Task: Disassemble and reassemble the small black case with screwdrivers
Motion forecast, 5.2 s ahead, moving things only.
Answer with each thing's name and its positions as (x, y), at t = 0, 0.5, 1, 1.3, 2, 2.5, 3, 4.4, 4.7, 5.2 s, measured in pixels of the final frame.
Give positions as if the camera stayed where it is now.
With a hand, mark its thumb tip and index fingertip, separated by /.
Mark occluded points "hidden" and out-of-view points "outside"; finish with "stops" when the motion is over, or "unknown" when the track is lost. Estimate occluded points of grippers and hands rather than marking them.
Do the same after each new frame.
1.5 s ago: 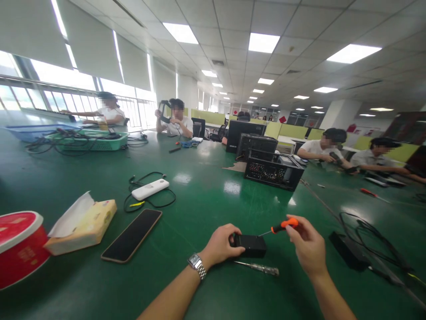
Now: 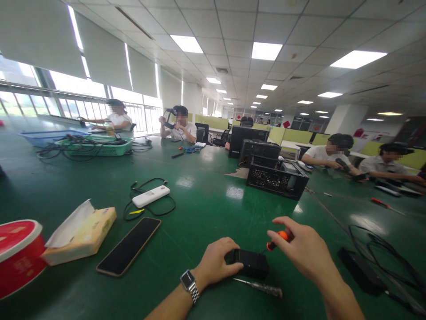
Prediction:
orange-handled screwdriver: (274, 244) (271, 235) (273, 241) (273, 243) (272, 238) (272, 239) (274, 244) (270, 233) (264, 241) (264, 241)

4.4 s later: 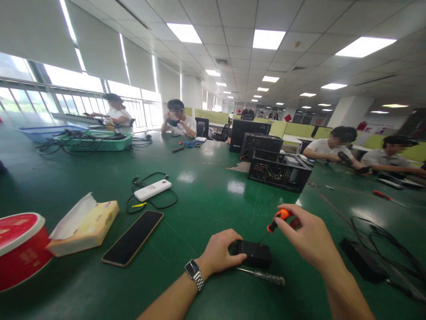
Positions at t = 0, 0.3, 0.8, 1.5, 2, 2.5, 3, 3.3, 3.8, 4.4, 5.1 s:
orange-handled screwdriver: (274, 225) (267, 233) (268, 232) (268, 238) (270, 240) (271, 245) (269, 238) (270, 245) (268, 238) (272, 246) (272, 246)
right hand: (279, 221)/(277, 212) (273, 225)/(270, 217) (274, 224)/(271, 217) (270, 230)/(274, 229) (276, 226)/(273, 225) (277, 231)/(272, 226) (277, 231)/(270, 223) (275, 232)/(272, 226) (278, 233)/(270, 223) (276, 235)/(270, 229) (276, 235)/(270, 229)

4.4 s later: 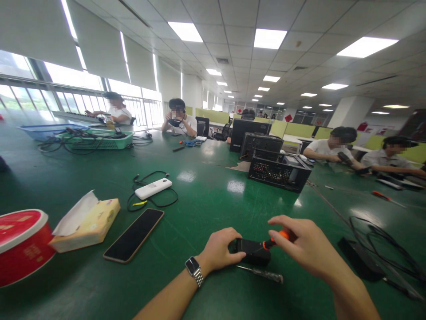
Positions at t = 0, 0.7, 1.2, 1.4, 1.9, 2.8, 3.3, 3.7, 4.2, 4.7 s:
orange-handled screwdriver: (270, 243) (270, 243) (268, 241) (268, 239) (270, 244) (269, 243) (268, 240) (279, 206) (270, 226) (269, 229)
right hand: (274, 232)/(269, 227) (274, 233)/(269, 226) (276, 233)/(268, 226) (275, 230)/(268, 226) (272, 232)/(268, 224) (272, 233)/(267, 226) (264, 233)/(286, 242) (286, 210)/(288, 208) (276, 228)/(280, 232) (271, 283)/(272, 278)

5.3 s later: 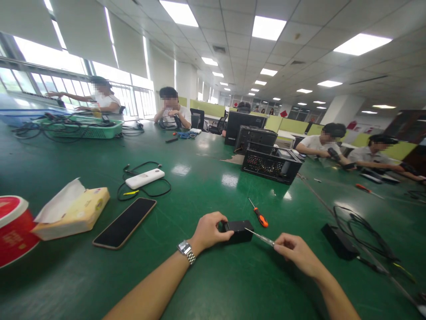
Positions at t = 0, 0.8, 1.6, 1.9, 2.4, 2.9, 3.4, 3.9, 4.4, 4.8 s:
clear tester screwdriver: (265, 239) (270, 239) (247, 246) (254, 254) (245, 265) (245, 257) (252, 258) (299, 234) (303, 248) (293, 248)
right hand: (274, 246)/(277, 251) (273, 243)/(275, 247) (249, 263)/(240, 251) (257, 279)/(243, 259) (255, 280)/(245, 257) (255, 262)/(253, 254) (270, 262)/(268, 260) (302, 237)/(304, 245) (316, 244)/(311, 244) (295, 236)/(296, 236)

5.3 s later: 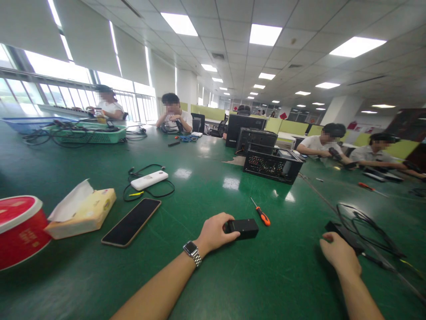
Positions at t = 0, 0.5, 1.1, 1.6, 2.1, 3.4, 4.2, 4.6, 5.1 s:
small black case: (242, 228) (242, 229) (242, 229) (242, 230) (243, 229) (248, 243) (248, 247) stops
orange-handled screwdriver: (262, 214) (262, 214) (262, 214) (262, 214) (265, 212) (300, 240) (307, 211) (273, 218) (269, 217)
clear tester screwdriver: (316, 253) (341, 264) stops
black power adapter brick: (345, 237) (342, 237) (309, 223) (304, 225) stops
left hand: (238, 234)/(234, 223) (238, 235)/(234, 223) (238, 235)/(235, 223) (239, 234)/(236, 223) (239, 234)/(236, 223) (241, 249)/(241, 234) (240, 253)/(240, 237) (239, 256)/(239, 242) (239, 256)/(239, 242)
right hand: (323, 242)/(323, 239) (337, 240)/(358, 238) (312, 227)/(320, 222) (296, 221)/(306, 214) (265, 233)/(265, 222) (309, 224)/(305, 224) (314, 185)/(313, 203) (281, 196)/(279, 212) (271, 197)/(268, 211)

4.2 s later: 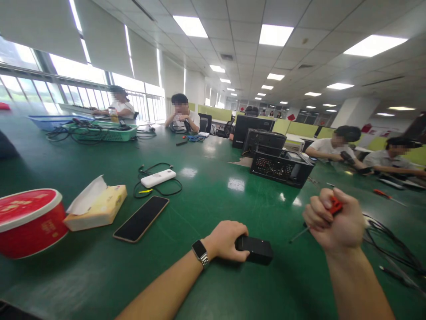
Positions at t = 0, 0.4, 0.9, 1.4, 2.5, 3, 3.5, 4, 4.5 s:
orange-handled screwdriver: (322, 217) (285, 222) (280, 221) (277, 218) (278, 221) (277, 220) (274, 218) (275, 217) (286, 224)
left hand: (247, 256)/(247, 240) (246, 259)/(246, 244) (246, 259)/(247, 244) (246, 259)/(247, 244) (246, 259)/(246, 244) (246, 259)/(246, 243) (247, 261)/(246, 243) (246, 261)/(246, 243) (245, 265)/(244, 245)
right hand: (329, 190)/(328, 208) (293, 200)/(290, 216) (282, 200)/(278, 214) (279, 202)/(278, 198) (278, 208)/(279, 205) (277, 207)/(277, 204) (270, 209)/(272, 213) (268, 209)/(276, 219) (290, 210)/(288, 216)

